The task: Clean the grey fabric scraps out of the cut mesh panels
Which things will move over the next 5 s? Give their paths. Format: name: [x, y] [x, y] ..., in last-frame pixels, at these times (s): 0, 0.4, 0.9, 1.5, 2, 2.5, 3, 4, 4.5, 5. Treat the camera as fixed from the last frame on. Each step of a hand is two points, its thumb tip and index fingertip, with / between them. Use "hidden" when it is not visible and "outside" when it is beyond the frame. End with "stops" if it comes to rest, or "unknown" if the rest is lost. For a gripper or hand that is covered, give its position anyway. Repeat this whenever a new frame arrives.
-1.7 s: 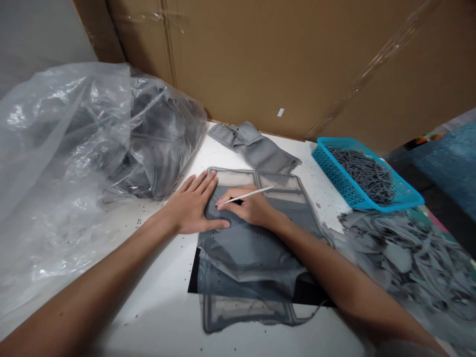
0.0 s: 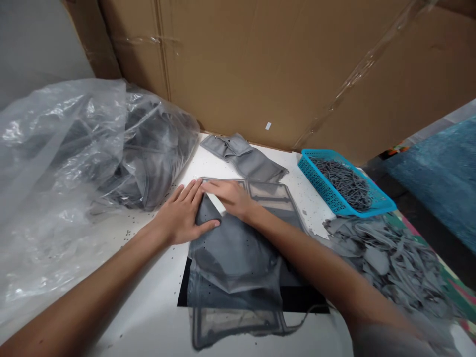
flat white stick tool: [216, 203] [235, 176] [233, 177] [235, 170] [230, 169] [236, 163] [265, 171] [268, 179] [269, 185] [270, 186]
left hand: [220, 221]/[204, 184] [220, 221]/[204, 184] [219, 221]/[203, 184] [220, 225]/[203, 184] [220, 225]/[205, 184] [219, 226]/[205, 186] [246, 205]/[234, 180] [247, 210]/[233, 180] stops
right hand: [208, 193]/[200, 195] [211, 188]/[212, 191] [208, 191]/[209, 193] [211, 175]/[212, 181] [209, 178]/[210, 181] [215, 169]/[217, 174] [242, 179]/[242, 182] [245, 190]/[245, 193] [245, 195]/[245, 198] [247, 189]/[243, 194]

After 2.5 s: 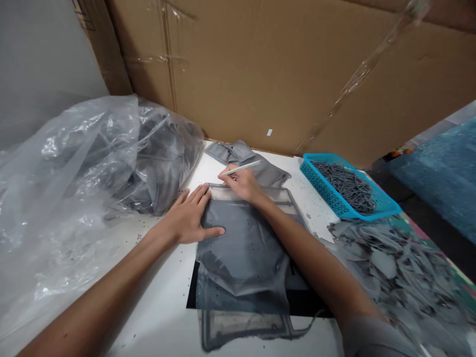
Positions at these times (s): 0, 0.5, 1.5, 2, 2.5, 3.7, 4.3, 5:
flat white stick tool: [240, 169] [268, 176] [271, 184] [272, 190] [273, 191] [277, 192] [268, 195] [282, 181]
left hand: [225, 230]/[211, 191] [250, 210]/[238, 185] [252, 214]/[237, 185] stops
right hand: [220, 175]/[222, 179] [246, 184]/[246, 187] [249, 195]/[250, 198] [249, 199]/[249, 202] [251, 193]/[248, 199] [249, 198]/[252, 205] [246, 200]/[248, 206] [258, 199]/[261, 203]

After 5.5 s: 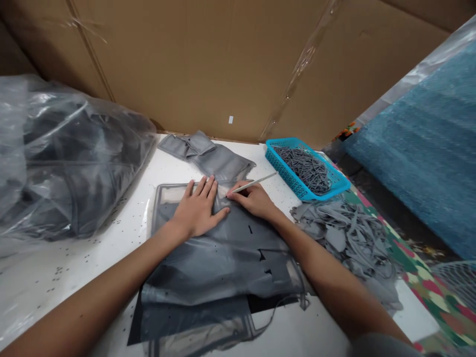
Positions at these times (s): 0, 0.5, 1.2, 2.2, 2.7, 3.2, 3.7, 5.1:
flat white stick tool: [252, 183] [253, 187] [252, 184] [248, 170] [244, 185] [250, 176] [252, 185] [254, 191]
left hand: [229, 207]/[216, 182] [228, 207]/[216, 181] [219, 220]/[215, 179] [229, 216]/[218, 181] stops
right hand: [227, 194]/[229, 197] [227, 196]/[227, 198] [227, 194]/[227, 197] [224, 180]/[225, 183] [224, 185]/[222, 188] [225, 183]/[225, 187] [228, 195]/[228, 197] [228, 201]/[228, 203]

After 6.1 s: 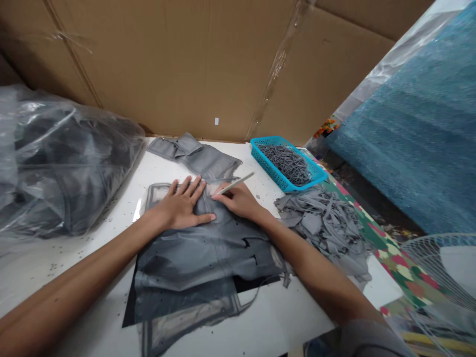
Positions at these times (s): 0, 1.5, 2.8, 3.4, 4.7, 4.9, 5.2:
flat white stick tool: [234, 184] [223, 240] [240, 203] [240, 208] [242, 204] stops
left hand: [214, 216]/[204, 183] [215, 232]/[207, 197] [210, 230]/[205, 201] [210, 232]/[206, 202] [211, 236]/[205, 202] stops
right hand: [214, 197]/[214, 198] [212, 218]/[210, 224] [212, 216]/[212, 218] [211, 220]/[210, 222] [213, 218]/[214, 218] [212, 221]/[211, 221] [215, 215]/[214, 216]

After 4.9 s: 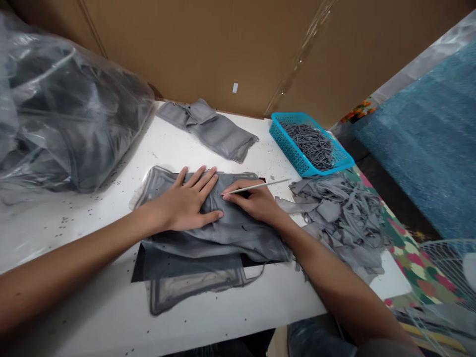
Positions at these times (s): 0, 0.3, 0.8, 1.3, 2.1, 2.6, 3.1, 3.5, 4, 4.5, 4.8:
flat white stick tool: [257, 186] [257, 183] [283, 168] [282, 170] [287, 169] [290, 188] [277, 204] [292, 186] [291, 191] [292, 186] [300, 184]
left hand: [221, 211]/[217, 176] [222, 212]/[216, 176] [254, 207]/[252, 184] [252, 206]/[252, 184] [251, 207]/[249, 181] [251, 208]/[246, 178] [251, 209]/[245, 178] [252, 209]/[245, 178] [251, 209]/[245, 178] [253, 210]/[245, 177] [235, 176]/[241, 173]
right hand: [223, 195]/[222, 196] [227, 190]/[226, 191] [255, 173]/[253, 175] [254, 173]/[251, 176] [258, 169]/[257, 173] [258, 190]/[257, 192] [254, 192]/[248, 195] [259, 192]/[258, 193] [260, 195]/[258, 198] [259, 182]/[256, 185] [266, 190]/[266, 192]

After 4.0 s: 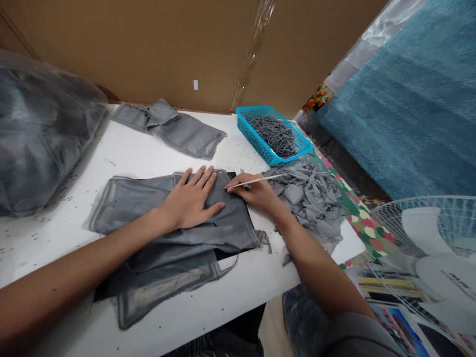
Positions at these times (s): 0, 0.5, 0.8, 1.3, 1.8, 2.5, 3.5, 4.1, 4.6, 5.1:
flat white stick tool: [256, 180] [257, 176] [263, 173] [257, 177] [257, 187] [255, 180] [254, 181] [256, 191] [262, 174] [217, 182]
left hand: [223, 203]/[216, 174] [224, 204]/[216, 173] [204, 173]/[210, 169] [222, 202]/[216, 174] unknown
right hand: [229, 189]/[227, 192] [226, 176]/[224, 180] [233, 183]/[234, 185] [228, 188]/[229, 191] [230, 193]/[229, 196] [228, 189]/[227, 191] [228, 191]/[227, 192] [225, 194]/[224, 197] [224, 175]/[225, 178] [187, 198]/[188, 201]

